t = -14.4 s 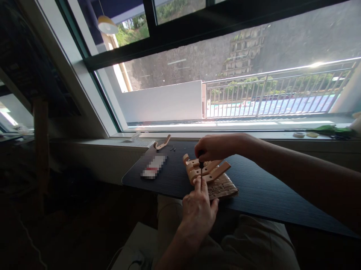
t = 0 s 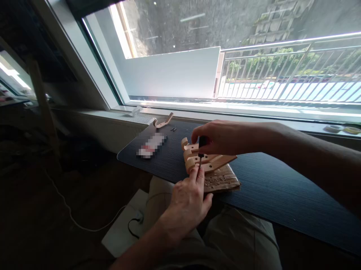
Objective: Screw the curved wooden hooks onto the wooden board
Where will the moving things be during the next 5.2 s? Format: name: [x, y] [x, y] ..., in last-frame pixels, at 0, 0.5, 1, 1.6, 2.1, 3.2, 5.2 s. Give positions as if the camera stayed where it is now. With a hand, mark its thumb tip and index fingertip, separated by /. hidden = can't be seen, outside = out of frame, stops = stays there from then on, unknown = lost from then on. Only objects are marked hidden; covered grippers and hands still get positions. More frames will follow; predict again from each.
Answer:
right hand: [200, 150]/[194, 148] [197, 146]/[202, 143] [195, 143]/[198, 142] [200, 147]/[203, 145] [204, 146]/[202, 151] [208, 146]/[202, 149] unknown

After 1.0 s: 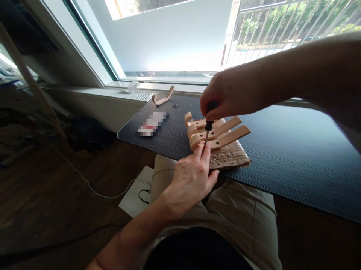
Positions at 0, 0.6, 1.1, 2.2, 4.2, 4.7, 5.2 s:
right hand: [200, 114]/[204, 115] [207, 120]/[209, 118] [213, 116]/[209, 123] [218, 116]/[209, 121] unknown

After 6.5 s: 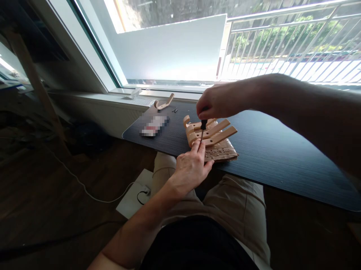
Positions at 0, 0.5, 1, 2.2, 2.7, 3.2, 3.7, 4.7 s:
left hand: [212, 161]/[206, 142] [210, 154]/[204, 136] stops
right hand: [200, 114]/[203, 116] [195, 110]/[193, 112] [198, 112]/[199, 113] [203, 112]/[203, 110] [198, 110]/[200, 111] [204, 112]/[201, 115] [203, 109]/[198, 111] [199, 112]/[196, 113]

